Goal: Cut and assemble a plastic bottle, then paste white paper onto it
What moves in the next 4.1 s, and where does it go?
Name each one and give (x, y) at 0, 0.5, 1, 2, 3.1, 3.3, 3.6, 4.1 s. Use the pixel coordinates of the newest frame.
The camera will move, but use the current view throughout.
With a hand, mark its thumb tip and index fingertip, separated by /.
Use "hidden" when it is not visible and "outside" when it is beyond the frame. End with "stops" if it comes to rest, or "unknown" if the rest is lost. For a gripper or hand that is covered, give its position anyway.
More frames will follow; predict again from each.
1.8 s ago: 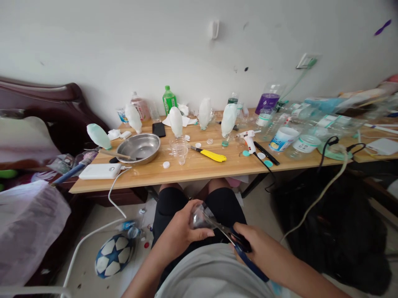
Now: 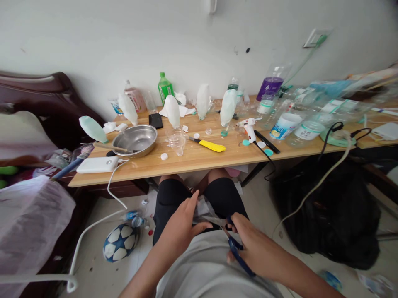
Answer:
left hand: (208, 224)/(199, 192) (207, 222)/(198, 187) (210, 223)/(202, 189) (212, 219)/(204, 190) (210, 216)/(202, 198) (216, 220)/(205, 201) (217, 220)/(205, 201) (212, 217)/(206, 200)
right hand: (232, 250)/(233, 236) (225, 241)/(238, 241) (225, 237)/(238, 242) (228, 245)/(240, 245) (229, 250)/(238, 247) (231, 254)/(235, 243) (233, 249)/(242, 242) (236, 252)/(239, 246)

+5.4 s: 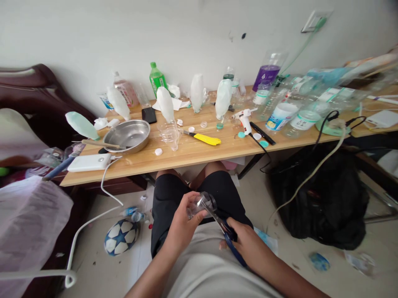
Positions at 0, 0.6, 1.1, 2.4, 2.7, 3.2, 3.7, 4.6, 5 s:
blue-handled scissors: (225, 231) (226, 232) (225, 231) (225, 233) (227, 234) (227, 233) (227, 229) (237, 237) (237, 237)
short clear bottle top: (201, 205) (204, 205) (202, 206) (197, 214) (197, 211) (198, 212) (193, 204) (194, 208) (196, 209)
left hand: (206, 210)/(200, 196) (207, 212)/(202, 190) (201, 207)/(198, 195) (204, 215)/(205, 201) (207, 217)/(205, 202) (212, 219)/(205, 201) (203, 211)/(192, 189) (197, 205)/(198, 193) (206, 216)/(200, 193)
right hand: (223, 242)/(231, 238) (221, 243)/(224, 235) (223, 243)/(227, 236) (226, 246)/(230, 240) (225, 249)/(229, 242) (228, 246)/(233, 240) (219, 236)/(234, 239) (239, 256)/(244, 241) (240, 255)/(245, 242)

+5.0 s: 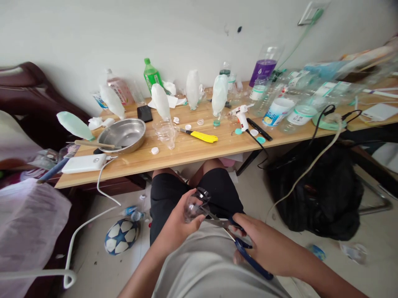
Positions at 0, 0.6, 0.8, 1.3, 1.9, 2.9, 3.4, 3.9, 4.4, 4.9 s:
blue-handled scissors: (234, 234) (228, 230) (227, 229) (261, 192) (229, 141) (231, 137) stops
short clear bottle top: (193, 208) (195, 207) (194, 207) (190, 205) (181, 185) (207, 130) (201, 136) (201, 142) (201, 146) (202, 153)
ribbed clear bottle top: (166, 134) (166, 134) (166, 134) (166, 134) (166, 134) (167, 135) (182, 148) (186, 153) (188, 155) (190, 163)
left hand: (203, 214)/(197, 191) (205, 215)/(195, 189) (205, 214)/(193, 188) (183, 194)/(191, 183) (177, 186)/(179, 170) (175, 131)/(155, 114) (190, 156)/(184, 128) (192, 160)/(185, 139) (197, 164)/(187, 142) (203, 171)/(189, 147)
right hand: (237, 252)/(242, 239) (220, 235)/(233, 234) (220, 230)/(235, 236) (250, 196)/(251, 198) (233, 144)/(234, 145) (208, 124)/(206, 126) (203, 132)/(201, 133) (204, 133)/(203, 136) (206, 134)/(205, 138) (209, 136)/(206, 142)

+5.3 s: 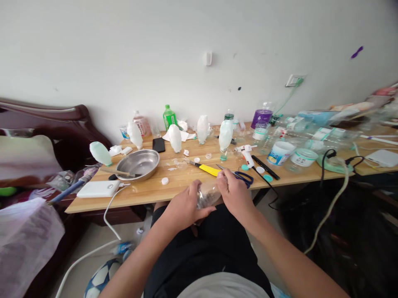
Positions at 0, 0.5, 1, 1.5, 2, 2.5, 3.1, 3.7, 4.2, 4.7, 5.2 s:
short clear bottle top: (214, 191) (217, 192) (215, 194) (213, 195) (213, 195) (203, 209) (204, 236) (204, 229) (206, 220) (209, 226) (216, 219)
ribbed clear bottle top: (201, 199) (195, 206) (202, 203) (201, 203) (202, 204) (208, 260) (205, 291) (204, 272) (207, 249) (207, 244) (204, 239)
left hand: (213, 209)/(201, 185) (213, 205)/(205, 183) (214, 205)/(201, 185) (218, 210)/(200, 185) (212, 206)/(201, 184) (196, 218)/(219, 231) (197, 254)/(194, 226) (202, 254)/(195, 226) (206, 247)/(195, 216) (211, 246)/(195, 218) (201, 231)/(201, 206)
right hand: (219, 174)/(217, 178) (221, 173)/(221, 178) (219, 175)/(221, 180) (218, 175)/(220, 181) (216, 177)/(218, 177) (214, 227)/(201, 194) (210, 267)/(196, 227) (211, 260)/(198, 222) (211, 241)/(204, 214) (202, 239)/(204, 215) (215, 231)/(205, 205)

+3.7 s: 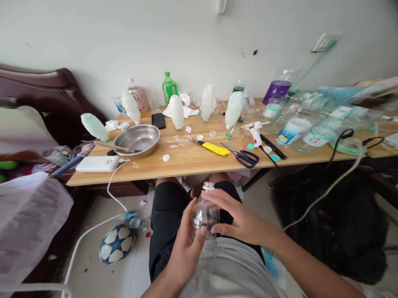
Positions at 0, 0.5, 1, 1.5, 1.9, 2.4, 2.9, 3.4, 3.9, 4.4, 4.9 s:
short clear bottle top: (206, 204) (209, 196) (211, 201) (220, 195) (224, 176) (227, 178) (221, 176) (216, 180) (217, 178) stops
ribbed clear bottle top: (205, 241) (209, 221) (208, 216) (207, 213) (203, 194) (205, 192) (202, 191) (200, 196) (197, 191) (200, 191) (201, 191)
left hand: (204, 226)/(197, 201) (208, 219)/(197, 192) (211, 219)/(196, 194) (204, 205)/(203, 183) (213, 198)/(205, 173) (213, 197)/(206, 170) (213, 197)/(202, 173) (206, 195)/(199, 176) (207, 195)/(198, 174) stops
right hand: (213, 232)/(201, 197) (214, 215)/(207, 190) (204, 212)/(205, 191) (219, 206)/(208, 182) (222, 177)/(222, 160) (225, 176)/(221, 166) (217, 179)/(215, 168) (215, 182)/(211, 167) (211, 175)/(205, 166) (211, 172)/(208, 169) (211, 170)/(206, 170)

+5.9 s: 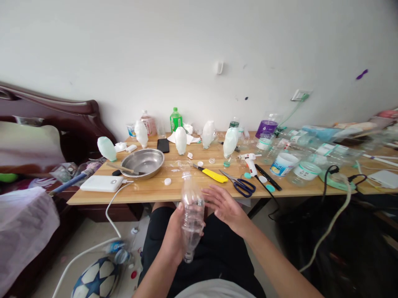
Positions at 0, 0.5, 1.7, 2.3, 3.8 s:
short clear bottle top: (190, 191) (205, 223) (205, 235) (205, 234) (207, 239)
ribbed clear bottle top: (192, 232) (205, 273) (206, 284) stops
left hand: (186, 203)/(198, 203) (194, 228)/(217, 240) (200, 251)/(196, 226) (195, 251)/(193, 227) (199, 261)/(197, 236)
right hand: (218, 210)/(211, 186) (220, 247)/(200, 217) (212, 264)/(196, 239) (211, 260)/(196, 239) (214, 265)/(200, 242)

